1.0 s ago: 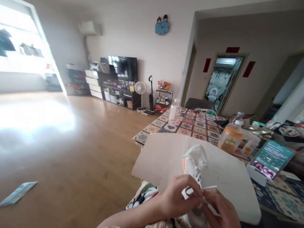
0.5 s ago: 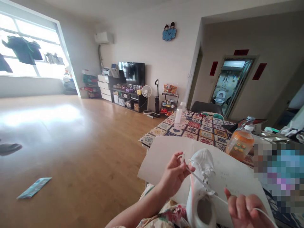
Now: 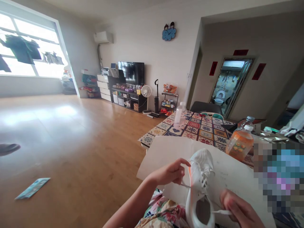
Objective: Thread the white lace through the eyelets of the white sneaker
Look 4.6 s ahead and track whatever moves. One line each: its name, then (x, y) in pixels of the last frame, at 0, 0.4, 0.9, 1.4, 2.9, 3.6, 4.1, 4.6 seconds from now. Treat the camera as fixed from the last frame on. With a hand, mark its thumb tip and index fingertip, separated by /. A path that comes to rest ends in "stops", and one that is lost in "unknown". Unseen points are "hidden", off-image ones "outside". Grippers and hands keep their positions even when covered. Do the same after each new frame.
white shoelace: (204, 192) (204, 193) (206, 191) (206, 192) (206, 188) (203, 190) (207, 197) (208, 198)
left hand: (188, 175)/(191, 169) (191, 193)/(188, 195) (200, 188)/(199, 190) (208, 203)/(208, 192) (210, 198)/(208, 196) (200, 178)/(197, 183) (208, 213)/(203, 197) (203, 207)/(205, 204)
right hand: (227, 201)/(227, 216) (218, 208)/(216, 211) (226, 208)/(218, 212) (210, 201)/(209, 201) (210, 201)/(207, 197) (207, 218)/(209, 220) (211, 208)/(215, 215) unknown

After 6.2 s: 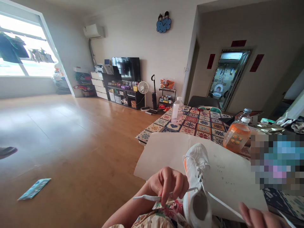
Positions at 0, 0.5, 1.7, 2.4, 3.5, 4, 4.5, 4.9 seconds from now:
white shoelace: (201, 187) (205, 197) (204, 194) (207, 196) (200, 184) (200, 184) (197, 191) (202, 185)
left hand: (161, 201)/(163, 203) (207, 214)/(210, 188) (212, 213)/(207, 212) (207, 199)/(202, 195) unknown

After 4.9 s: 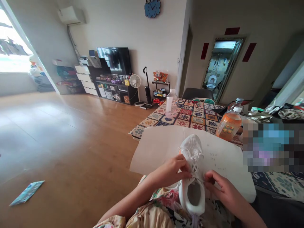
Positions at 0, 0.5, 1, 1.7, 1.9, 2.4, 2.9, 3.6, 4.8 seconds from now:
white shoelace: (196, 174) (195, 173) (196, 172) (198, 175) (198, 173) (197, 174) (198, 176) (194, 178) (198, 185)
left hand: (191, 178)/(188, 179) (185, 177)/(181, 178) (191, 167)/(191, 174) (202, 180)/(197, 177) (201, 184)/(196, 181) (198, 180)/(193, 179) (200, 181)/(196, 178) (191, 164)/(184, 167) (194, 184)/(193, 180)
right hand: (204, 183)/(205, 187) (215, 187)/(215, 193) (211, 176)/(208, 184) (199, 182)/(197, 179) (203, 178)/(200, 179) (199, 181)/(196, 176) (199, 182)/(200, 176) (199, 195)/(201, 198) outside

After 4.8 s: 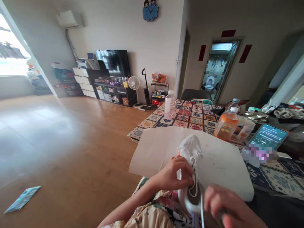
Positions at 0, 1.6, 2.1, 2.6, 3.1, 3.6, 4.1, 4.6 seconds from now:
white shoelace: (196, 184) (200, 173) (199, 178) (195, 181) (199, 171) (192, 172) (190, 172) (194, 170)
left hand: (192, 184)/(191, 179) (190, 184)/(191, 175) (201, 194)/(195, 197) (193, 183)/(191, 187) (181, 156)/(177, 160) (174, 154)/(174, 156) (175, 169)/(172, 174) (188, 169)/(184, 173)
right hand: (224, 227)/(214, 225) (212, 187)/(206, 187) (206, 182)/(206, 191) (196, 189)/(192, 190) (227, 187)/(222, 190) (220, 184)/(220, 191) (207, 179)/(203, 179) (206, 180)/(202, 181)

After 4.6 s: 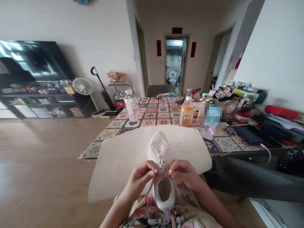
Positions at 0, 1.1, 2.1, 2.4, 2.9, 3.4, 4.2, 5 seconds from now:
white shoelace: (162, 171) (165, 168) (164, 169) (164, 170) (163, 171) (160, 172) (164, 174) (164, 179)
left hand: (156, 172)/(155, 177) (163, 172)/(160, 175) (160, 171)/(159, 173) (161, 170)/(159, 172) (163, 169)/(159, 171) (158, 164)/(151, 162) (161, 175)/(160, 175) (162, 180)/(159, 185)
right hand: (173, 176)/(171, 177) (168, 169)/(169, 166) (168, 172)/(166, 169) (164, 179)/(165, 170) (165, 172)/(162, 176) (162, 186)/(165, 189) (167, 197)/(171, 199) (164, 180)/(164, 180)

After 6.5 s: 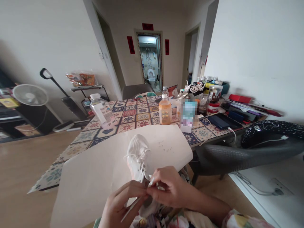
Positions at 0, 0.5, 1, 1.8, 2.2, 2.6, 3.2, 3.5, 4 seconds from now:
white shoelace: (147, 181) (143, 184) (145, 189) (143, 178) (143, 178) (141, 179) (144, 176) (144, 175) (143, 172)
left hand: (144, 195)/(148, 199) (138, 191)/(141, 196) (141, 189)/(138, 194) (126, 178)/(128, 183) (128, 185)/(125, 192) (124, 188)/(125, 193) (144, 183)/(143, 176) (145, 179)/(144, 179) (142, 178)/(141, 179)
right hand: (148, 193)/(150, 193) (148, 194)/(143, 197) (150, 198)/(148, 200) (155, 170)/(164, 176) (156, 173)/(155, 175) (157, 179)/(156, 179) (146, 177)/(143, 178) (146, 182)/(148, 179) (146, 180)/(143, 174)

